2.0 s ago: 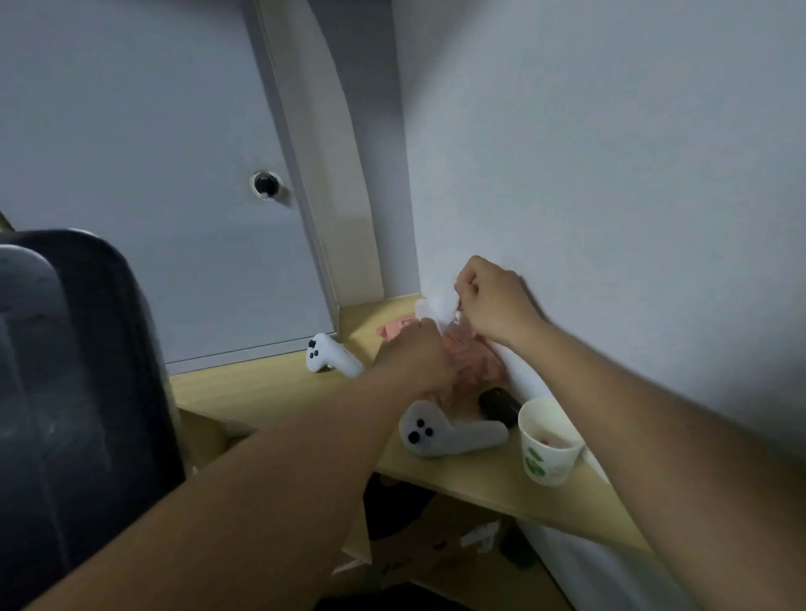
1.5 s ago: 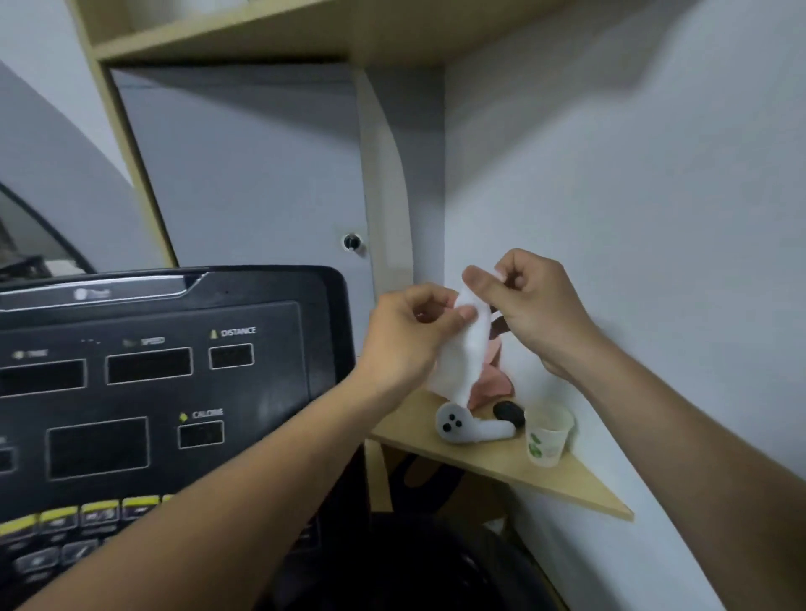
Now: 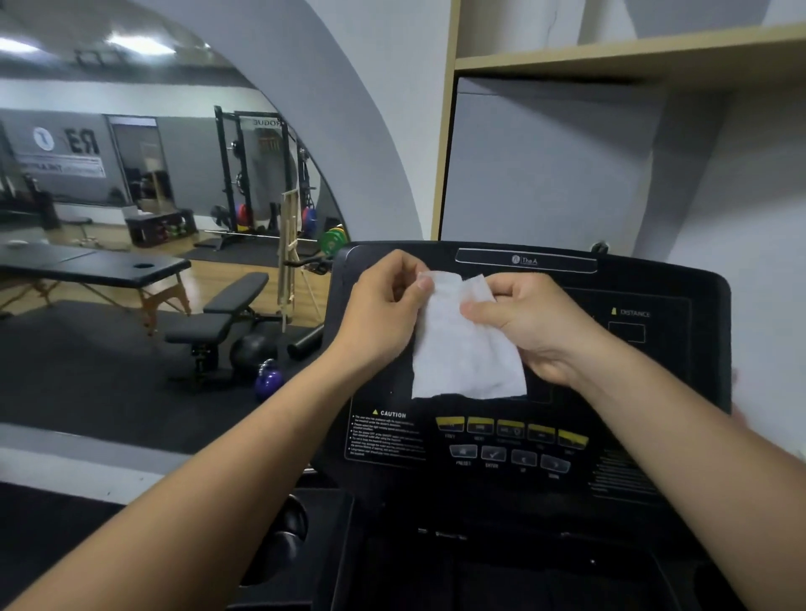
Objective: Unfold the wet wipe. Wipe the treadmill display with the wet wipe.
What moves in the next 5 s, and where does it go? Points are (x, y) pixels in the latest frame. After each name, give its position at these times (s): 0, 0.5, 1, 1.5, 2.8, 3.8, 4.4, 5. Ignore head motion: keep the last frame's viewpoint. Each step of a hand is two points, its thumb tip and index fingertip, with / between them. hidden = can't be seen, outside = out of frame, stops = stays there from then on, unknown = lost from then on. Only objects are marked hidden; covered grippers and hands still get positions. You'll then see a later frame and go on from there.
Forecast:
white wet wipe: (463, 343) (519, 337) (496, 311) (469, 321) (475, 293) (385, 258) (402, 263) (413, 277)
left hand: (425, 276)/(425, 279) (478, 311)/(473, 313) (420, 256)/(425, 265) (417, 296)/(420, 286) (435, 315)/(444, 278) (375, 296)/(365, 253) (391, 288)/(383, 244) (404, 297)/(397, 250)
right hand: (465, 304)/(459, 294) (507, 299)/(514, 308) (541, 308)/(570, 297) (528, 299)/(515, 295) (487, 310)/(485, 287) (393, 289)/(389, 241) (407, 290)/(411, 240) (419, 294)/(422, 244)

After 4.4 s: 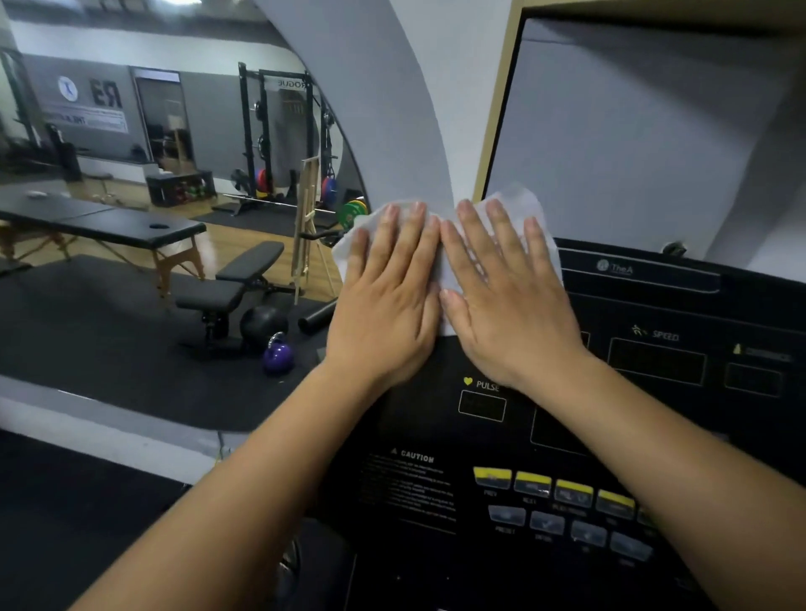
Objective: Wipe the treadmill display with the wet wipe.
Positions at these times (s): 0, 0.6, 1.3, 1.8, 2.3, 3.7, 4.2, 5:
white wet wipe: (445, 258) (457, 279) (448, 248) (460, 230) (489, 248) (614, 331) (702, 304) (787, 443)
left hand: (428, 290)/(420, 230) (444, 304)/(438, 239) (434, 281)/(422, 215) (445, 252)/(437, 201) (475, 281)/(468, 215) (609, 380)/(604, 307) (694, 359)/(686, 288) (803, 516)/(783, 452)
right hand: (449, 294)/(458, 227) (464, 301)/(474, 234) (451, 275)/(460, 209) (462, 255)/(470, 200) (492, 285)/(503, 218) (618, 376)/(631, 310) (708, 354)/(729, 287) (799, 499)/(795, 430)

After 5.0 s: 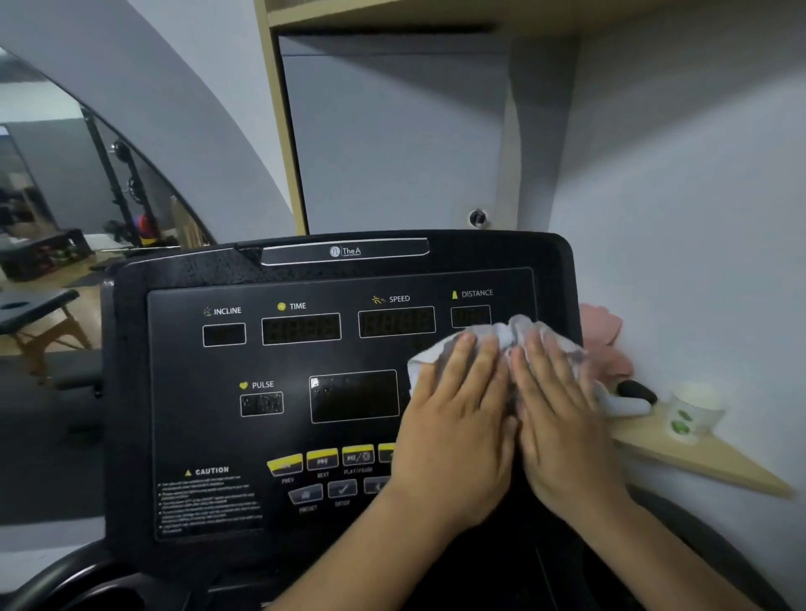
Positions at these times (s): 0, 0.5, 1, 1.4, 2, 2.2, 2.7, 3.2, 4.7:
white wet wipe: (501, 359) (432, 393) (425, 421) (473, 438) (503, 309) (497, 305) (415, 294) (293, 302) (153, 347)
left hand: (507, 413)/(501, 367) (428, 358)/(420, 379) (396, 345)/(385, 335) (437, 386)/(430, 379) (523, 388)/(519, 326) (502, 359)/(508, 303) (404, 330)/(395, 275) (275, 348)/(275, 333) (125, 387)/(128, 319)
right hand: (518, 400)/(510, 347) (469, 363)/(457, 311) (467, 407)/(462, 365) (504, 413)/(507, 392) (546, 330)/(535, 299) (527, 337)/(517, 296) (423, 340)/(429, 285) (292, 366)/(304, 307) (178, 383)/(171, 324)

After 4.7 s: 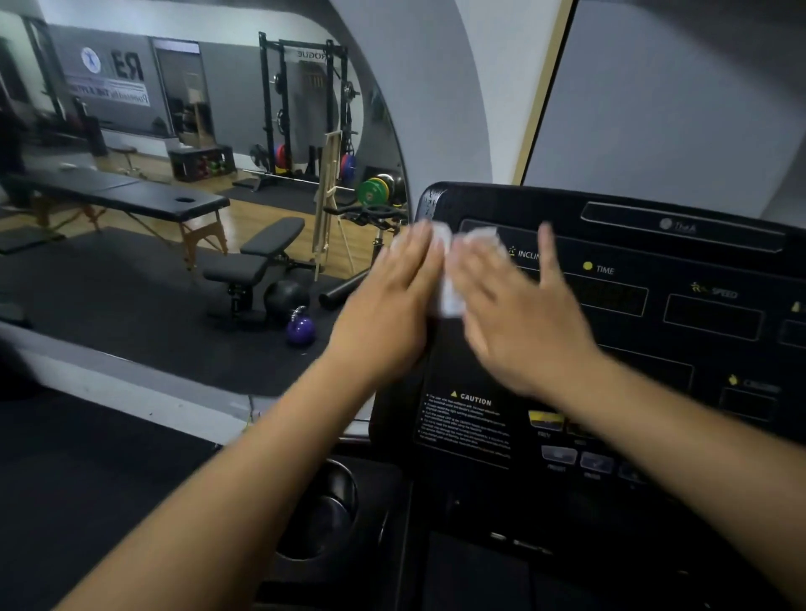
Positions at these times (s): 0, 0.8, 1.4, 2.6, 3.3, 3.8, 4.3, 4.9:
white wet wipe: (447, 270) (491, 332) (625, 386) outside (761, 478) (632, 428) (538, 389) (451, 300)
left hand: (413, 299)/(429, 237) (468, 372)/(480, 307) (606, 427)/(618, 362) outside (738, 528)/(737, 445) (609, 481)/(604, 409) (521, 438)/(511, 368) (443, 341)/(420, 284)
right hand: (470, 310)/(463, 253) (505, 387)/(504, 327) (650, 442)/(647, 379) outside (781, 519)/(777, 453) (648, 484)/(650, 421) (547, 424)/(553, 362) (459, 348)/(461, 293)

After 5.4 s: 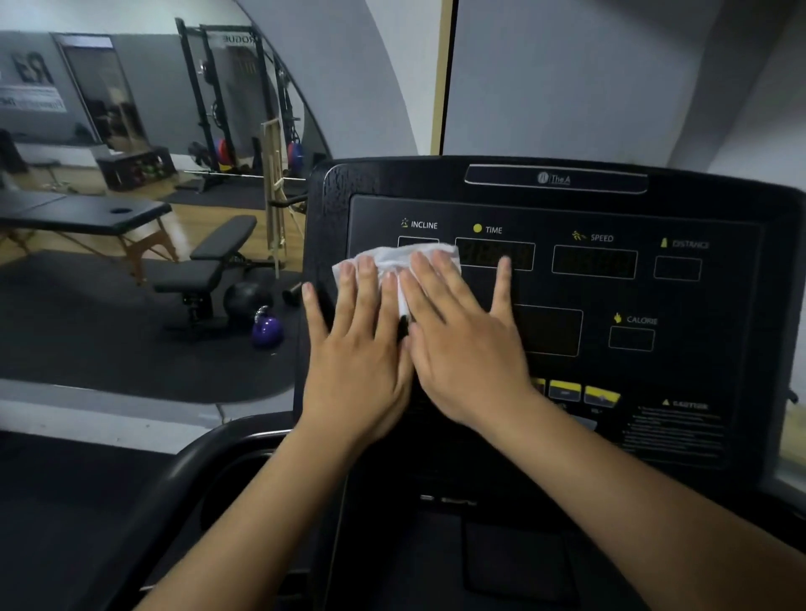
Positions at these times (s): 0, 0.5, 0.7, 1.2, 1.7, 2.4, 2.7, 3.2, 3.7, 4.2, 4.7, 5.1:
white wet wipe: (397, 280) (480, 301) (533, 280) (688, 291) (744, 355) (681, 362) (658, 411) (631, 353) (607, 374) (568, 383) (537, 345) (509, 350)
left hand: (404, 332)/(382, 274) (487, 364)/(471, 307) (539, 331)/(523, 277) (686, 336)/(674, 276) (728, 430)/(724, 358) (668, 409)/(650, 345) (653, 454)/(641, 392) (608, 405)/(608, 344) (600, 442)/(587, 379) (549, 436)/(552, 375) (507, 405)/(514, 345) (497, 407)/(488, 350)
right hand: (414, 324)/(412, 271) (506, 346)/(501, 297) (562, 315)/(558, 268) (704, 331)/(706, 278) (742, 408)/(741, 360) (693, 401)/(696, 352) (667, 447)/(667, 393) (642, 400)/(638, 344) (619, 440)/(611, 379) (584, 439)/(576, 377) (560, 411)/(546, 347) (527, 416)/(515, 351)

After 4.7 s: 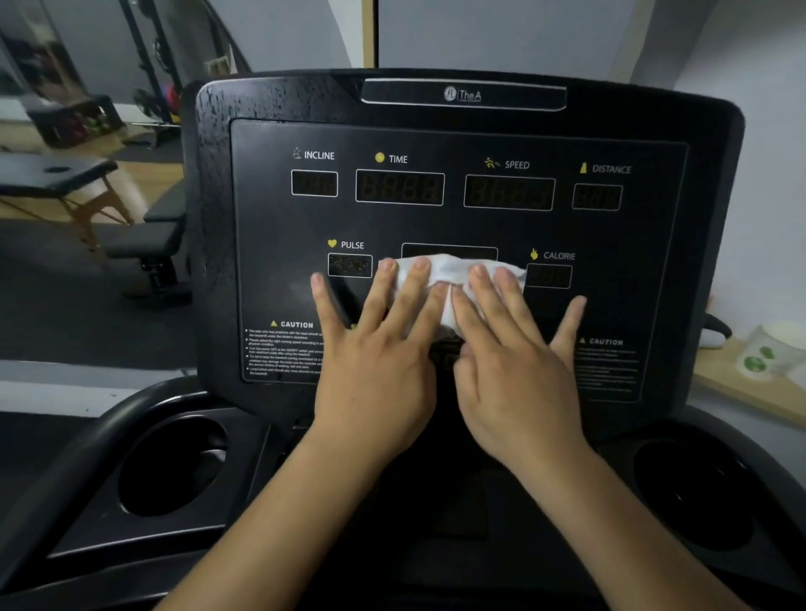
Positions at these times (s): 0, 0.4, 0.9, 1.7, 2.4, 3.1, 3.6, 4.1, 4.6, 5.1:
white wet wipe: (451, 287) (421, 294) (384, 322) (305, 315) (235, 287) (246, 313) (262, 325) (291, 342) (319, 349) (377, 331)
left hand: (417, 352)/(429, 289) (406, 355)/(402, 295) (373, 387)/(365, 323) (307, 376)/(293, 318) (234, 347)/(237, 298) (241, 359)/(245, 313) (259, 387)/(257, 331) (285, 393)/(286, 343) (313, 392)/(316, 345) (368, 383)/(368, 335)
right hand: (472, 355)/(461, 289) (437, 361)/(430, 295) (398, 390)/(394, 321) (318, 382)/(317, 317) (244, 355)/(249, 296) (257, 369)/(262, 310) (272, 392)/(280, 334) (298, 409)/(307, 347) (325, 403)/(334, 347) (382, 400)/(389, 335)

